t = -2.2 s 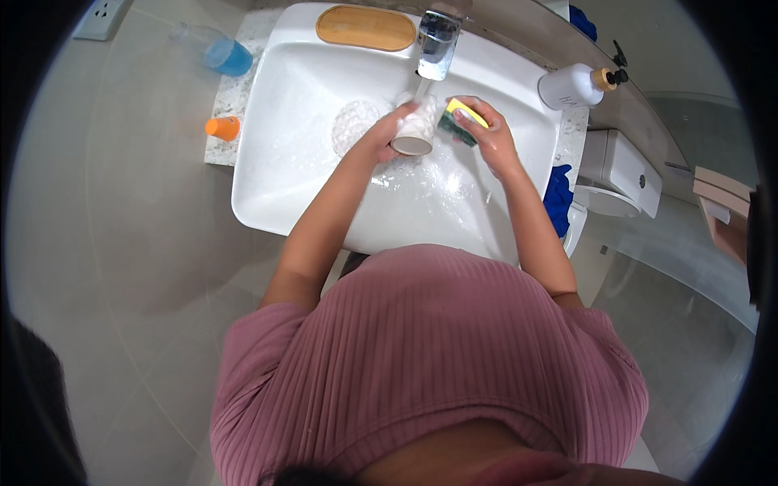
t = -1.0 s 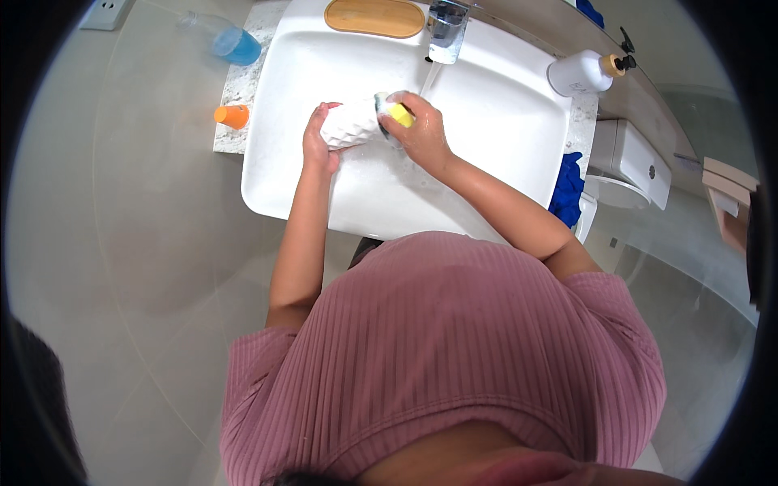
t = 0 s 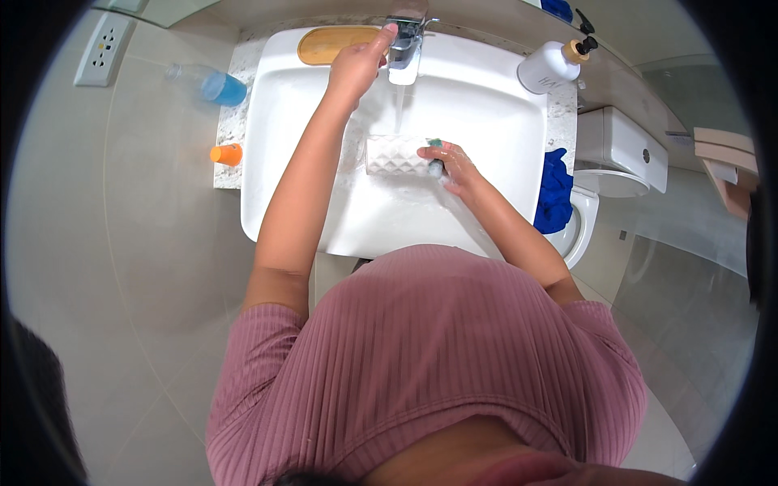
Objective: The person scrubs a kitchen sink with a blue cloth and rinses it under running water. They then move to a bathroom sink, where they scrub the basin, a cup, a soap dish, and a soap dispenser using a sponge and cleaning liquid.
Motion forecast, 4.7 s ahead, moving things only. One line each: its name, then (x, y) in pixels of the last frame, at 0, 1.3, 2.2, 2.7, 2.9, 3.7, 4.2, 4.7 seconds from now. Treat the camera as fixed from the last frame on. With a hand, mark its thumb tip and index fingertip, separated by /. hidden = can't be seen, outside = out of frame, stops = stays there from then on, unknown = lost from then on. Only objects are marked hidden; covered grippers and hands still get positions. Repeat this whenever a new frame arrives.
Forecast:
white textured cup: (396, 156) (363, 148) (367, 152) (371, 155) (368, 170) (348, 175) (346, 164) (354, 174)
yellow and green sponge: (435, 153) (387, 156) hidden hidden hidden (400, 135) (374, 115) (368, 115)
chrome faucet handle: (405, 33) (393, 49) stops
left hand: (393, 29)/(382, 67) (352, 121)/(366, 131) (357, 122)/(372, 135) (358, 140)/(371, 145) (359, 157)/(372, 157) (330, 164)/(347, 167) (327, 157)/(366, 146) (329, 152)/(372, 146)
right hand: (422, 151)/(423, 152) (384, 174)/(371, 151) (389, 172)/(372, 153) (374, 163)/(391, 139) (372, 167)/(382, 152) (424, 133)/(419, 124) (362, 126)/(364, 111) (345, 126)/(351, 126)

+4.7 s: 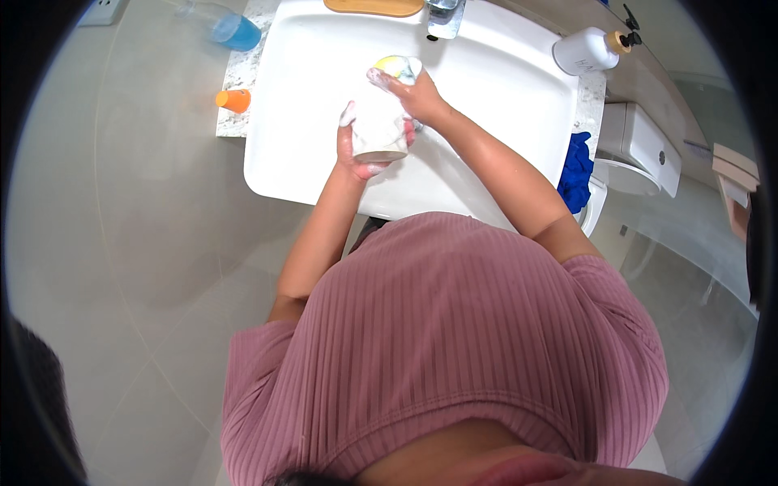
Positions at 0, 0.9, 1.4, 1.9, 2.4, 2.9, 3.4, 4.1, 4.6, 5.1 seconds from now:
white textured cup: (379, 126) (297, 98) (312, 109) (333, 99) (343, 125) stops
yellow and green sponge: (395, 69) (356, 102) (362, 34) (395, 89) (414, 86) (427, 95) (408, 106) (415, 120) (476, 78) (446, 77)
oval wooden tray: (373, 4) (373, 4) outside (384, 68) (401, 73) (409, 76) (427, 91) (392, 94) (416, 85) (422, 98)
chrome faucet handle: (446, 5) (446, 5) (446, 5) (446, 5) outside outside stops
left hand: (349, 103)/(396, 102) (321, 90)/(274, 103) (345, 114)/(299, 98) (356, 103)/(327, 72) outside (388, 84)/(374, 75) (410, 117)/(414, 86) (383, 95)/(382, 69) (380, 91)/(376, 80) (402, 116)/(404, 103)
right hand: (369, 77)/(374, 79) (344, 101)/(357, 100) (374, 33)/(365, 13) (404, 84)/(389, 66) (419, 83)/(405, 74) (428, 93)/(412, 74) (400, 104)/(398, 73) (410, 130)/(396, 96) (444, 81)/(454, 70) (434, 72)/(441, 66)

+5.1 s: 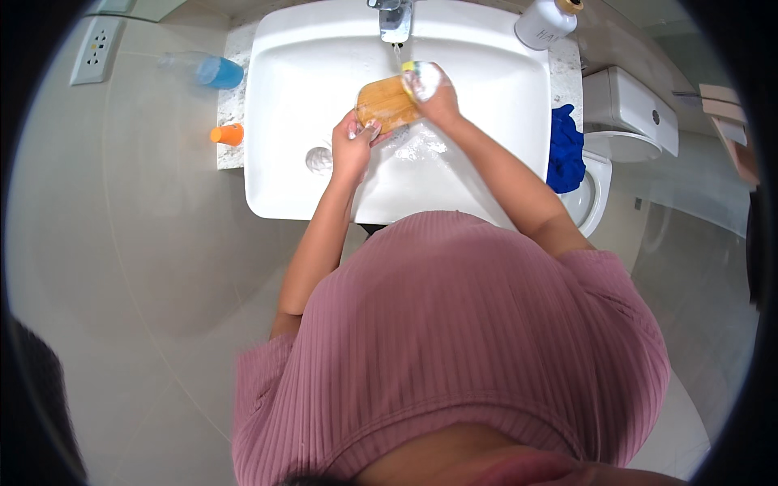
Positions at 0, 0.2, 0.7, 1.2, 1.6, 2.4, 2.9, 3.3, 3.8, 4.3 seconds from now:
yellow and green sponge: (417, 79) (402, 89) (410, 109) (395, 117) (403, 106) (412, 85) (455, 107) (425, 99) (379, 98) (380, 133)
oval wooden tray: (391, 103) (396, 134) (387, 122) (406, 144) (420, 147) (403, 113) (396, 102) (387, 103) (374, 131) (368, 118)
left hand: (380, 124)/(381, 111) (392, 138)/(395, 126) (380, 125)/(377, 100) (404, 141)/(403, 107) (416, 132)/(415, 122) (397, 108)/(395, 102) (363, 99)/(363, 92) (357, 82)/(369, 84) (342, 94)/(374, 84) (329, 84)/(354, 86)
right hand: (403, 76)/(410, 70) (390, 92)/(394, 83) (404, 124)/(412, 95) (391, 123)/(387, 95) (397, 106)/(406, 103) (402, 86)/(410, 83) (455, 73)/(421, 87) (406, 114)/(412, 91) (372, 115)/(365, 102) (372, 150)/(373, 109)

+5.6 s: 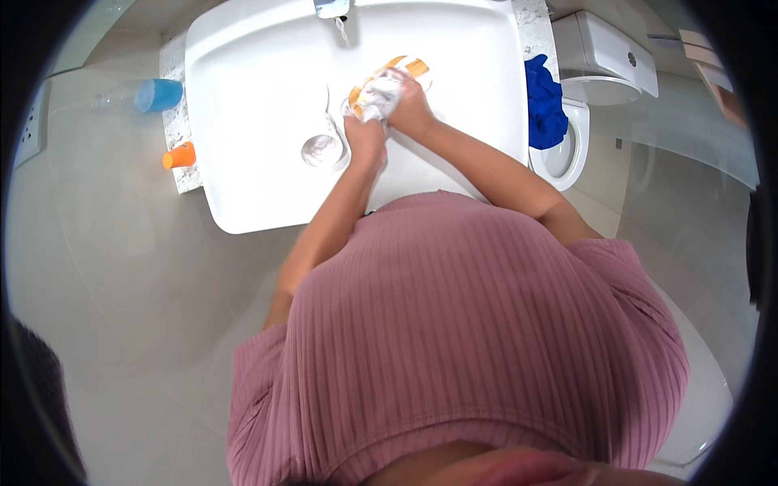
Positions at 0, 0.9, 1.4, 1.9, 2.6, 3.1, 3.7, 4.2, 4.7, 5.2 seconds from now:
yellow and green sponge: (377, 98) (415, 74) (436, 84) (472, 71) (264, 81) (211, 31) (388, 8) outside outside outside
oval wooden tray: (387, 85) (383, 93) (388, 96) (413, 81) (266, 111) (241, 137) (260, 96) (265, 121) stops
left hand: (382, 116)/(370, 92) (377, 116)/(362, 96) (369, 117)/(358, 100) (379, 86)/(356, 78) (232, 89)/(257, 68) (218, 152)/(208, 139) (241, 82)/(232, 79) (237, 75)/(229, 61) outside (480, 20)/outside
right hand: (377, 92)/(384, 79) (426, 81)/(419, 64) (427, 79)/(433, 67) (441, 68)/(440, 57) (262, 96)/(253, 58) (224, 42)/(229, 28) (375, 28)/(374, 2) (402, 8)/outside (386, 1)/outside outside

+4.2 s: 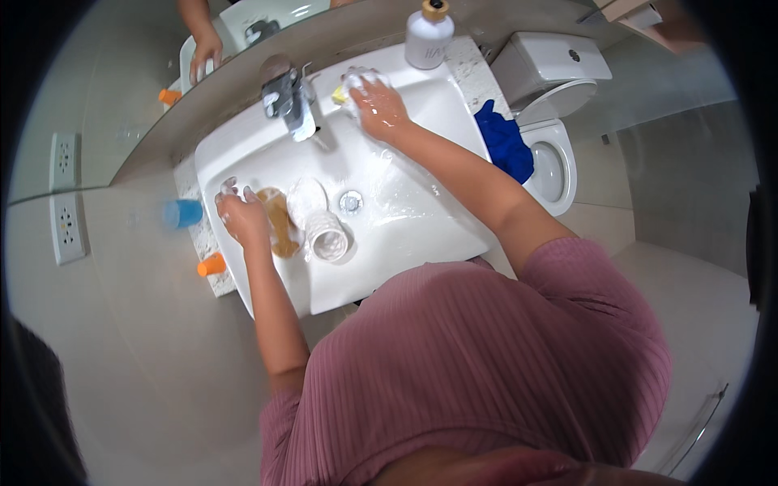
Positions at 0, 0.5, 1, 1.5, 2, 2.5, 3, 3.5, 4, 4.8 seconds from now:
yellow and green sponge: (350, 91) (339, 89) (377, 58) (373, 58) (350, 106) (399, 149) (444, 158) (415, 248) (299, 295) (422, 246)
white pump soap dispenser: (429, 36) (422, 35) (357, 78) (364, 186) (365, 190) (345, 184) (338, 184) (280, 224) (231, 265) (225, 281)
left hand: (243, 193)/(233, 182) (444, 51)/(400, 25) (408, 105)/(349, 71) (400, 196)/(363, 181) (395, 193)/(370, 184) (375, 184)/(333, 179) (372, 184)/(339, 176) (312, 214)/(275, 202) (267, 254)/(227, 245) (247, 268)/(214, 264)
right hand: (357, 103)/(353, 90) (343, 101)/(343, 90) (379, 69)/(381, 53) (378, 70)/(372, 52) (356, 109)/(348, 94) (415, 163)/(399, 145) (452, 171)/(433, 146) (416, 262)/(403, 239) (297, 308)/(288, 286) (411, 252)/(401, 245)

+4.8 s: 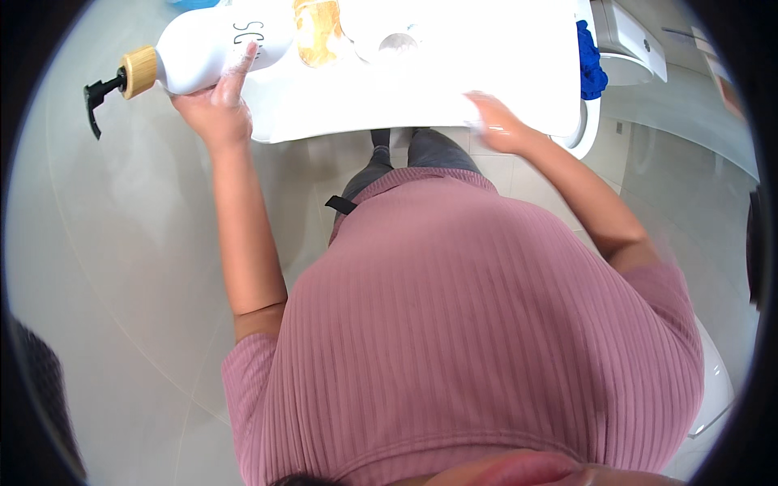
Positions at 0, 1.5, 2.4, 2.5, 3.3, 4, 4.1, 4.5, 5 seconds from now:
yellow and green sponge: (474, 115) (299, 97) (431, 93) (348, 97) (422, 88) (415, 78) (406, 87) (539, 134) (518, 132)
white pump soap dispenser: (213, 49) (259, 47) (261, 104) (263, 105) (269, 99) (270, 105) (269, 107) (247, 107) (243, 97)
left hand: (254, 45)/(202, 35) (290, 52)/(236, 32) (307, 104)/(251, 90) (311, 108)/(251, 91) (314, 94)/(264, 88) (314, 98)/(262, 94) (311, 100)/(258, 95) (294, 99)/(227, 90) (286, 94)/(222, 85)
right hand: (461, 117)/(448, 106) (315, 107)/(292, 82) (433, 103)/(421, 88) (359, 100)/(348, 96) (423, 95)/(425, 88) (423, 81)/(418, 75) (407, 91)/(402, 85) (528, 136)/(518, 109) (510, 143)/(500, 122)

